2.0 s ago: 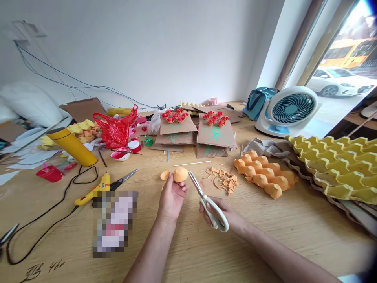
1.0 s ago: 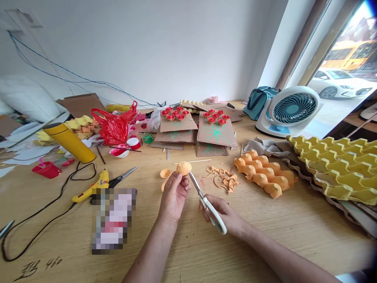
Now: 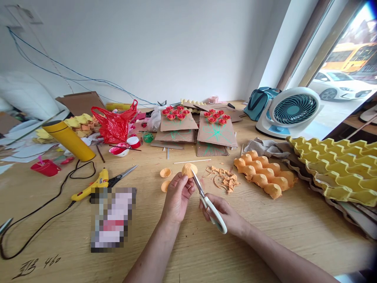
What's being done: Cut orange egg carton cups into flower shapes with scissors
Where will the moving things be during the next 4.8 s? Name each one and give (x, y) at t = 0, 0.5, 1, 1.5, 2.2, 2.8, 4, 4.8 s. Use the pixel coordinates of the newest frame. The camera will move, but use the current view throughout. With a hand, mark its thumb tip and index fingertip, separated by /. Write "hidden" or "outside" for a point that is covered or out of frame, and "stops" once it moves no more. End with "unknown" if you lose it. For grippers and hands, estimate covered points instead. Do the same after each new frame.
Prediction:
orange egg carton cup: (189, 170) (190, 170) (190, 170) (188, 171) (187, 172) (187, 173) (187, 174) (180, 170)
left hand: (189, 175)/(188, 179) (190, 176)/(188, 180) (189, 176)/(188, 179) (189, 176)/(187, 179) (191, 176)/(188, 180) (191, 176)/(189, 180) (191, 176)/(188, 182) (180, 172)/(179, 175)
right hand: (206, 208)/(202, 212) (205, 209)/(202, 212) (204, 208)/(204, 212) (203, 207)/(208, 214) (200, 207)/(206, 214) (199, 209)/(207, 215) (198, 207)/(207, 217) (200, 206)/(201, 216)

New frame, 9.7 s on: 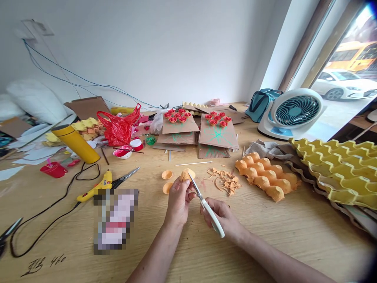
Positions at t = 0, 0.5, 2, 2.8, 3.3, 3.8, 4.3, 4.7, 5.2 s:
left hand: (192, 179)/(190, 180) (192, 179)/(190, 181) (181, 175)/(182, 176) (185, 186)/(183, 182) (189, 182)/(187, 178) (191, 181)/(191, 179) stops
right hand: (200, 209)/(207, 217) (199, 209)/(207, 218) (201, 210)/(204, 219) (209, 206)/(214, 209) (209, 204)/(214, 207) (208, 203)/(208, 205) (208, 205)/(211, 208) stops

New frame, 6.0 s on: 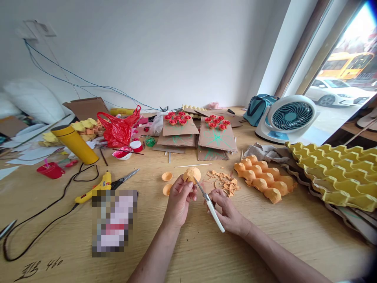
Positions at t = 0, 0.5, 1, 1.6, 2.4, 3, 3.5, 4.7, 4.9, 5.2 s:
orange egg carton cup: (192, 175) (191, 175) (188, 174) (185, 176) (189, 173) (192, 174) (193, 175) (190, 173) (190, 174) (179, 172)
left hand: (194, 182)/(192, 180) (193, 182)/(191, 180) (190, 181)/(188, 180) (182, 182)/(180, 180) (192, 180)/(190, 181) (193, 182)/(192, 182) (194, 182)/(193, 183) (192, 181)/(191, 181) (192, 181)/(191, 181) (183, 177)/(181, 175)

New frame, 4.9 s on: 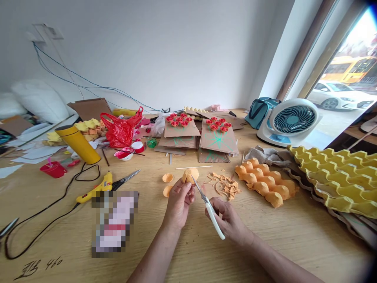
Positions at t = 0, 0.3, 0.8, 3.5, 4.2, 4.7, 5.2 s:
white-handled scissors: (207, 204) (206, 204) (221, 190) (216, 193) (212, 199) (206, 202) (211, 200)
orange egg carton cup: (190, 175) (180, 173) (202, 185) (196, 179) stops
orange egg carton cup: (167, 192) (167, 192) (167, 192) (167, 192) (188, 175) (187, 172) (198, 168)
left hand: (192, 183)/(191, 183) (183, 179)/(182, 177) (198, 192)/(203, 193) (244, 262)/(263, 269) (188, 178)/(186, 180) (187, 176)/(186, 179) (195, 172)/(195, 176)
right hand: (205, 209)/(214, 219) (204, 208)/(215, 217) (217, 198)/(219, 206) (214, 199)/(213, 206) (208, 205)/(210, 213) (203, 209)/(206, 219) (206, 207)/(209, 214)

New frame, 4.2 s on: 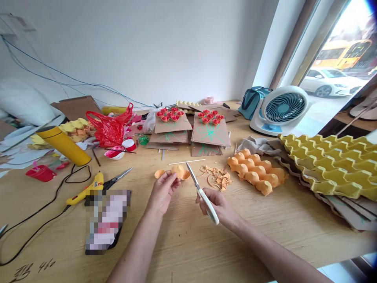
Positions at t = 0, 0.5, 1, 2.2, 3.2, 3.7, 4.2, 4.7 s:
orange egg carton cup: (177, 171) (177, 167) (186, 163) (188, 166) (184, 169) (180, 166) (173, 168) (178, 167)
left hand: (178, 173)/(176, 175) (177, 172)/(176, 175) (183, 167)/(184, 170) (186, 169)/(186, 174) (195, 175)/(192, 180) (184, 172)/(183, 176) (171, 170)/(172, 174) (174, 170)/(178, 176)
right hand: (196, 199)/(200, 205) (192, 203)/(196, 212) (196, 200)/(199, 207) (197, 200)/(204, 209) (194, 204)/(208, 211) (192, 205)/(204, 212) (194, 203)/(198, 214) (192, 206)/(198, 213)

